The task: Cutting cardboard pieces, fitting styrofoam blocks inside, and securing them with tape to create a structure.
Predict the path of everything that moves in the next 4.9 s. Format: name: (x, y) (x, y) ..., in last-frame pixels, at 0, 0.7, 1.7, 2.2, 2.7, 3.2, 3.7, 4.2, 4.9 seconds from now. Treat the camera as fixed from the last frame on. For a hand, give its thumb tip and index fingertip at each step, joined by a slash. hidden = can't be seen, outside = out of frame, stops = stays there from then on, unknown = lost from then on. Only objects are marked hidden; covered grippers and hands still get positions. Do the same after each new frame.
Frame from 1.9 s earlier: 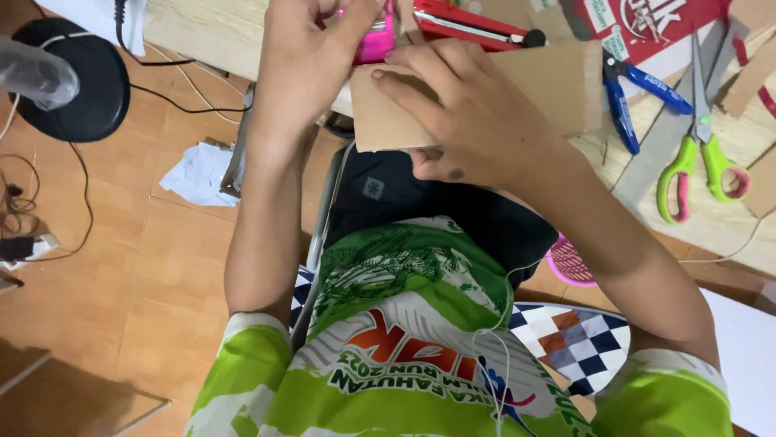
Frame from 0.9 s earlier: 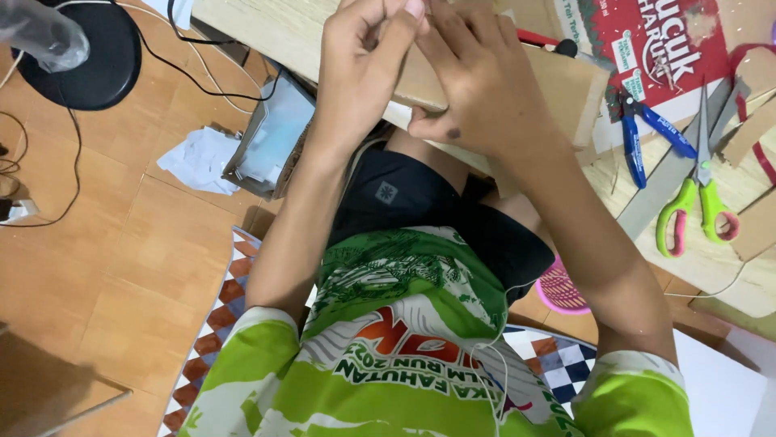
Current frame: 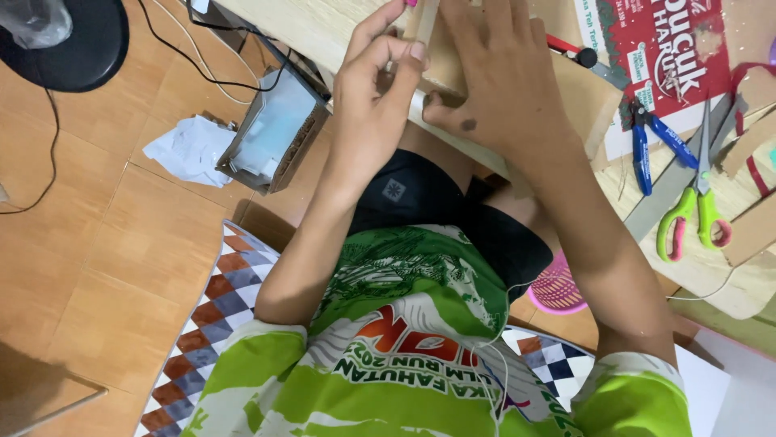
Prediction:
brown cardboard box sleeve: (515, 79) (510, 77) (517, 78) (520, 78) (520, 79) (516, 82) (511, 88) (533, 97) (559, 139)
strip of clear tape: (423, 24) (414, 47) (417, 44) (418, 43) (414, 53) (412, 61) (425, 38) (429, 54) (452, 82)
left hand: (415, 50)/(429, 72) (403, 94)/(414, 112) (404, 99)/(411, 110) (405, 100)/(412, 108) (404, 97)/(407, 110) (400, 82)/(400, 109) (407, 95)/(408, 54) outside/(415, 50) outside
right hand: (436, 92)/outside (426, 97)/(442, 0) (424, 98)/outside (422, 97)/outside (438, 88)/outside (445, 97)/(415, 6) (458, 114)/outside (457, 136)/(467, 12) (464, 184)/(490, 67)

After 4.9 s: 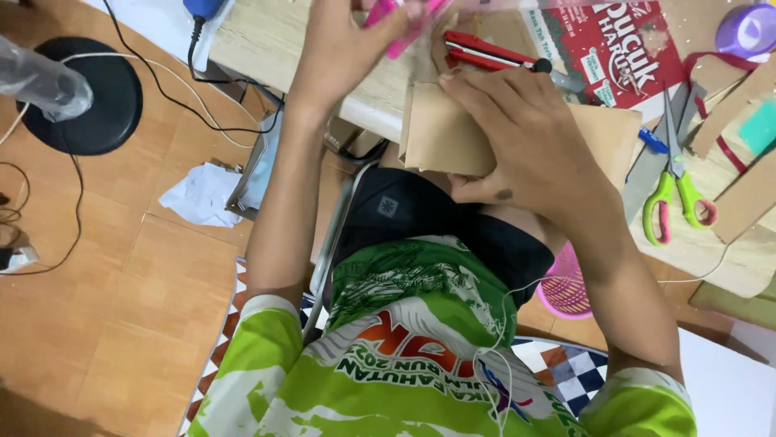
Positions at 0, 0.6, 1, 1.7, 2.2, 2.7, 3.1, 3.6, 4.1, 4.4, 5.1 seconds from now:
brown cardboard box sleeve: (519, 140) (515, 189) (536, 258) (539, 162) (531, 156) (532, 167) (533, 166) (554, 159) (543, 158) (538, 158) (532, 161)
strip of clear tape: (418, 103) (412, 170) (428, 236) (437, 151) (430, 148) (426, 160) (428, 159) (434, 160) (444, 156) (440, 160) (434, 157)
left hand: (425, 22)/(414, 17) (402, 38)/(401, 12) (401, 18)/outside (450, 132)/(449, 133) (445, 126)/(444, 126) (438, 132)/(437, 133) (442, 135)/(439, 138) (441, 134)/(443, 138) (449, 182)/(453, 179) (441, 152)/(450, 139) (443, 113)/(440, 131)
right hand: (444, 191)/(448, 86) (444, 237)/(437, 141) (444, 310)/(457, 230) (440, 201)/(453, 165) (430, 189)/(471, 129) (425, 195)/(470, 140) (428, 193)/(471, 138) (451, 184)/(482, 135) (437, 196)/(492, 144) (447, 200)/(477, 129) (443, 204)/(473, 137)

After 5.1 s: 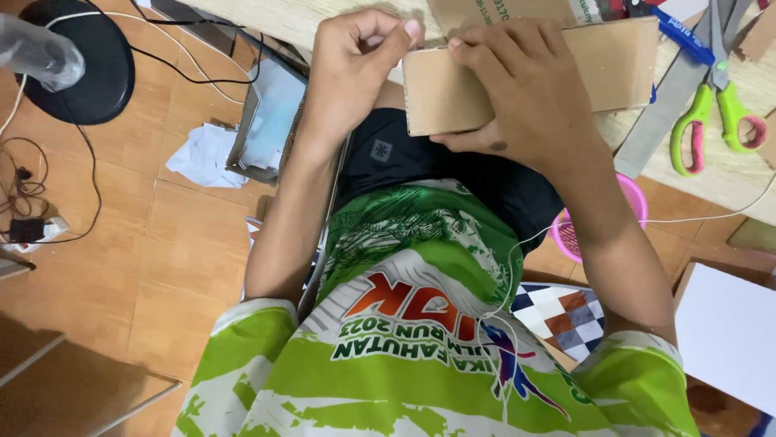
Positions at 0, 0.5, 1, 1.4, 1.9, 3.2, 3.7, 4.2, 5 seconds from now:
brown cardboard box sleeve: (530, 78) (532, 79) (531, 81) (530, 78) (539, 82) (562, 44) (539, 43) (540, 40) (541, 35)
strip of clear tape: (412, 83) (414, 80) (416, 74) (414, 87) (418, 89) (419, 28) (403, 49) (405, 56) (406, 58)
left hand: (416, 23)/(417, 49) (415, 21)/(415, 52) (421, 19)/(418, 49) (416, 20)/(413, 44) (421, 25)/(385, 72) (417, 58)/outside (380, 26)/(399, 8) outside/(405, 27) (406, 5)/(409, 34)
right hand: (429, 140)/(457, 53) (431, 139)/(462, 54) (433, 139)/(465, 58) (435, 133)/(461, 54) (424, 138)/(465, 58) (434, 120)/(447, 8) (424, 96)/(445, 8) (412, 101)/(450, 29) (414, 100)/(447, 25)

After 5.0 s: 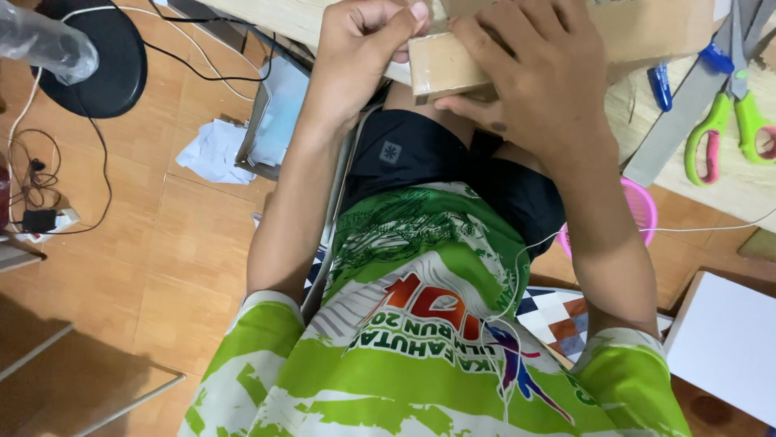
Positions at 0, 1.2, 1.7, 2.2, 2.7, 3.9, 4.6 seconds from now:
brown cardboard box sleeve: (558, 42) (522, 42) (519, 44) (517, 49) (514, 54) (636, 143) (622, 132)
strip of clear tape: (420, 63) (404, 63) (405, 68) (405, 67) (397, 74) (466, 150) hidden
left hand: (421, 10)/(423, 39) (404, 48)/(418, 65) (404, 16)/(412, 22) (401, 8)/(356, 39) (393, 12)/(361, 57) (481, 102)/(505, 86) (566, 204)/(554, 139)
right hand: (428, 106)/(463, 31) (410, 108)/outside (409, 116)/(460, 6) unknown

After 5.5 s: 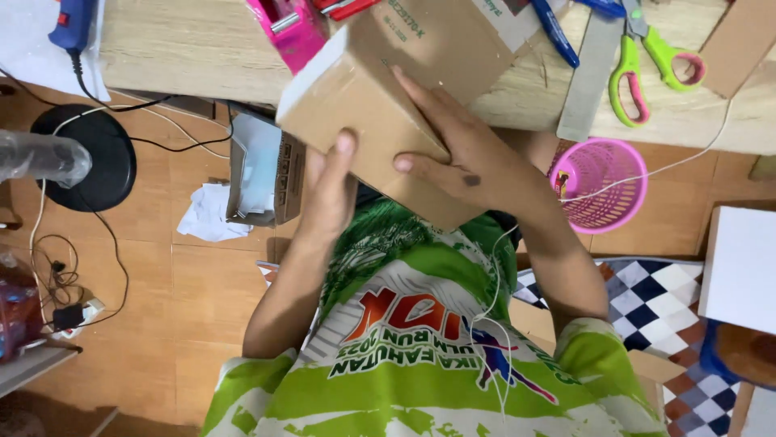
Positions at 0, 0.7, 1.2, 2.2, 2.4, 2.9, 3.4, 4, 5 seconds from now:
brown cardboard box sleeve: (388, 127) (384, 68) (329, 57) (379, 79) (389, 67) (400, 76) (447, 81) (394, 100) (498, 117)
left hand: (352, 144)/(336, 95) (245, 47)/(228, 19) (160, 67)/(159, 33) (219, 33)/outside (220, 26)/outside (308, 49)/outside (336, 84)/(294, 1) (287, 41)/(238, 21) (383, 179)/(349, 100)
right hand: (400, 163)/(399, 72) (382, 117)/(378, 2) (396, 73)/(389, 21) (515, 217)/(517, 123) (468, 294)/(480, 179) (364, 298)/(382, 136) (412, 188)/(421, 101) (492, 177)/(490, 122) (570, 136)/(520, 74)

